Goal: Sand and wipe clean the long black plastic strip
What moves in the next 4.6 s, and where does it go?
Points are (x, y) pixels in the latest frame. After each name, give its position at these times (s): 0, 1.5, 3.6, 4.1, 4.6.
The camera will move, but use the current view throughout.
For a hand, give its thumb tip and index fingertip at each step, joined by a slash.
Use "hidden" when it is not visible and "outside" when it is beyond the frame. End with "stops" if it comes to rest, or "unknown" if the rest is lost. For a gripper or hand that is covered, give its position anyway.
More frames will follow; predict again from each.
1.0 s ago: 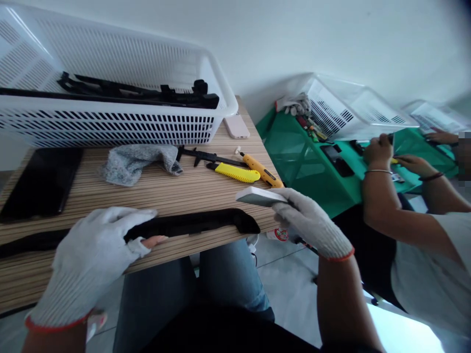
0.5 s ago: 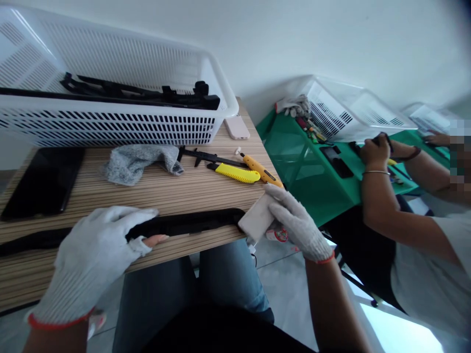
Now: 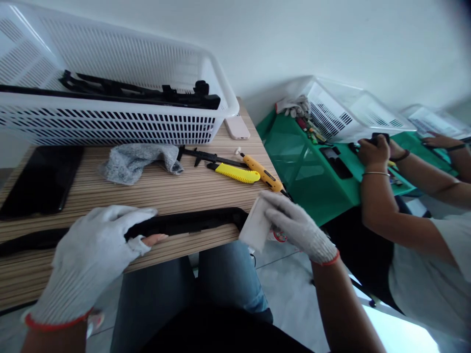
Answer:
white and gray sanding block: (257, 223) (258, 194) (259, 211) (260, 223) (266, 209)
right hand: (264, 209)/(256, 194) (273, 186)/(278, 168) (261, 210)/(266, 209) (265, 211)/(263, 209) (274, 210)/(278, 215)

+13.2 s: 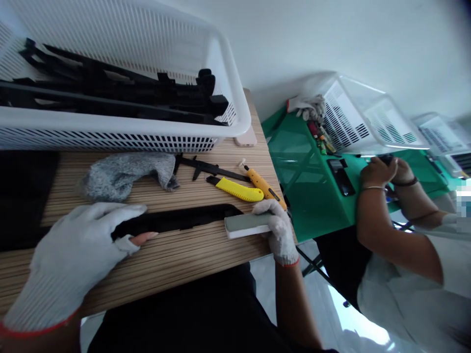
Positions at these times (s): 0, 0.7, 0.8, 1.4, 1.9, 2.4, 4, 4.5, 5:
white and gray sanding block: (249, 225) (239, 215) (235, 217) (250, 217) (237, 227) (222, 235) (243, 224) (255, 206) (259, 223)
right hand: (270, 215)/(257, 212) (251, 207)/(257, 198) (252, 209)/(257, 198) (267, 215)/(260, 212) (249, 204)/(249, 204) (234, 222)/(233, 207) (252, 209)/(253, 199) (265, 207)/(269, 193) (276, 222)/(271, 215)

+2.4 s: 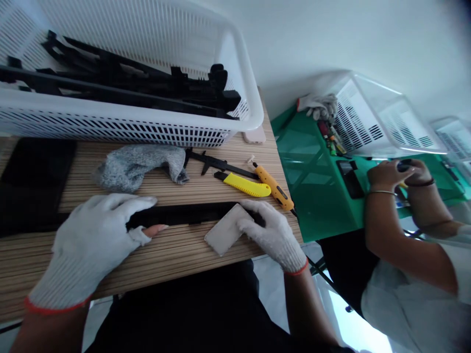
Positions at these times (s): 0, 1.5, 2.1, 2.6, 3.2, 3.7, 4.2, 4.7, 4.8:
white and gray sanding block: (228, 229) (250, 220) (263, 203) (267, 219) (247, 221) (254, 215) (275, 203) (262, 210) (262, 212)
left hand: (160, 224)/(147, 202) (155, 216)/(147, 202) (155, 215)/(147, 201) (155, 213)/(147, 202) (156, 213)/(149, 202) (155, 214)/(148, 202) (159, 223)/(146, 202) stops
right hand: (241, 217)/(240, 203) (259, 206)/(260, 196) (274, 204)/(277, 191) (285, 219)/(279, 212) (254, 203)/(264, 204) (256, 201)/(263, 199) (291, 188)/(290, 190) (275, 224)/(253, 223) (277, 228)/(249, 228)

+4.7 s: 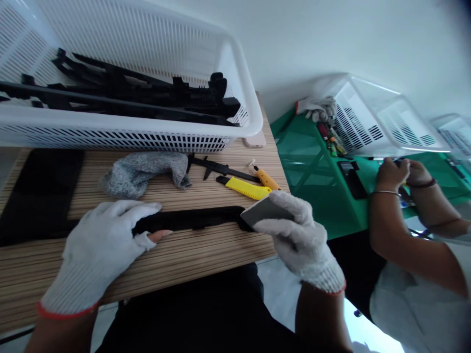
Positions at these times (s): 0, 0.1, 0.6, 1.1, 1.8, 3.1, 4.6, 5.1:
long black plastic strip: (147, 224) (147, 224) (148, 223) (149, 223) (148, 226) (149, 224) (121, 232) (167, 188)
white and gray sanding block: (265, 213) (264, 215) (264, 220) (247, 232) (243, 239) (244, 240) (234, 157) (234, 157)
left hand: (164, 227)/(153, 207) (163, 227)/(154, 207) (161, 222)/(153, 209) (161, 217)/(153, 207) (171, 227)/(156, 211) (170, 224)/(157, 208) (149, 232)/(142, 228) unknown
right hand: (278, 226)/(256, 226) (280, 231)/(252, 231) (285, 222)/(270, 210) (256, 213)/(256, 196) (256, 211)/(256, 204) (260, 217)/(257, 210) (233, 232)/(226, 215) (260, 208)/(246, 196)

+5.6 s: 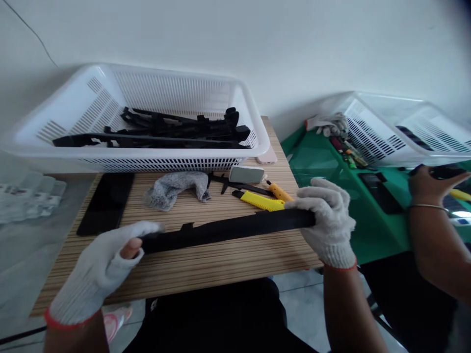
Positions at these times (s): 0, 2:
long black plastic strip: (210, 232) (256, 168)
orange rotary tool: (283, 195) (313, 224)
left hand: (136, 236)/(151, 229) (226, 190)/(222, 188)
right hand: (294, 205)/(288, 206) (297, 232)/(298, 217)

